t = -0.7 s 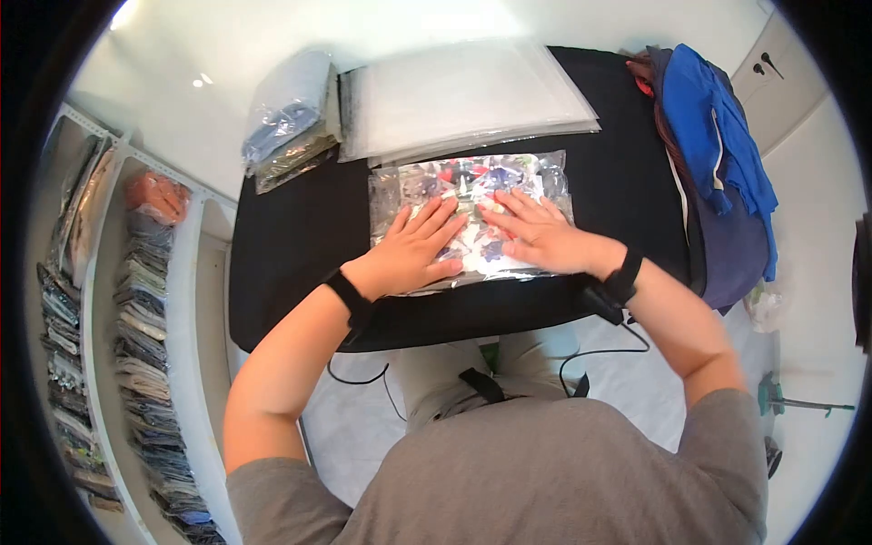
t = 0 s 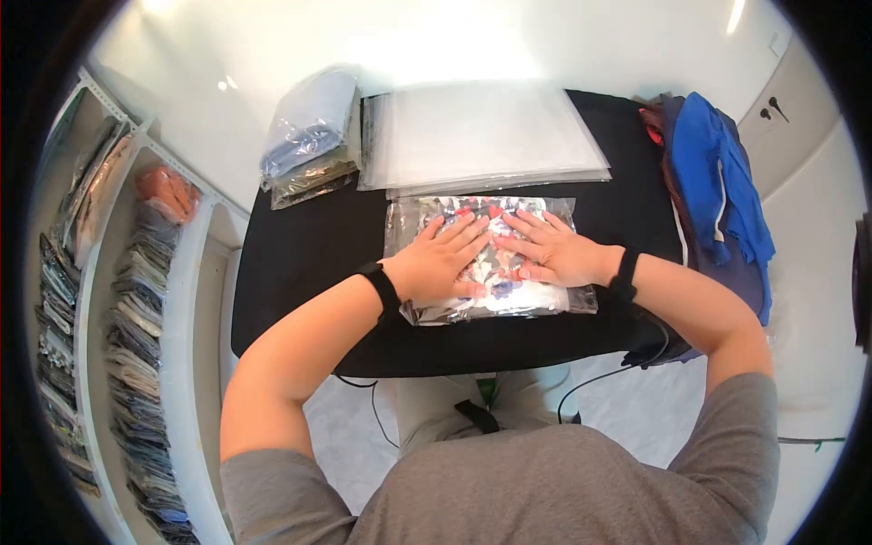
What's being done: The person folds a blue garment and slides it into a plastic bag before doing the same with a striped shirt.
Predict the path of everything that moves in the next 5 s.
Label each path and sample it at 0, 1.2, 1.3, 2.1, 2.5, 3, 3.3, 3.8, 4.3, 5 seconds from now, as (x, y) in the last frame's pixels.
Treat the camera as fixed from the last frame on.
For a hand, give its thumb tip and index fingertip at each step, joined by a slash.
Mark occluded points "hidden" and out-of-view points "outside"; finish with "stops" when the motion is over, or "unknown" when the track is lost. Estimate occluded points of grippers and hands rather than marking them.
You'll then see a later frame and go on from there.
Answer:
white printed shirt in a clear plastic bag: (486, 258) (484, 257) (484, 258) (489, 259) (495, 260) (484, 295) stops
left hand: (477, 292)/(485, 233) (445, 311)/(455, 260) unknown
right hand: (521, 274)/(500, 243) (531, 305)/(518, 265) unknown

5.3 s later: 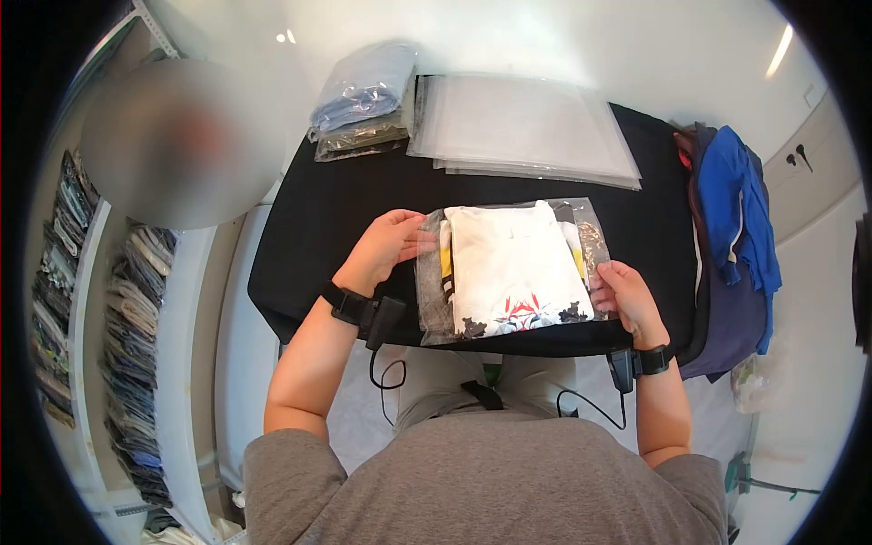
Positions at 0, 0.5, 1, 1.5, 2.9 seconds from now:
left hand: (419, 217)/(425, 219) (419, 211)/(419, 207) (418, 211)/(414, 209) (432, 236)/(407, 239) (437, 238)/(442, 254)

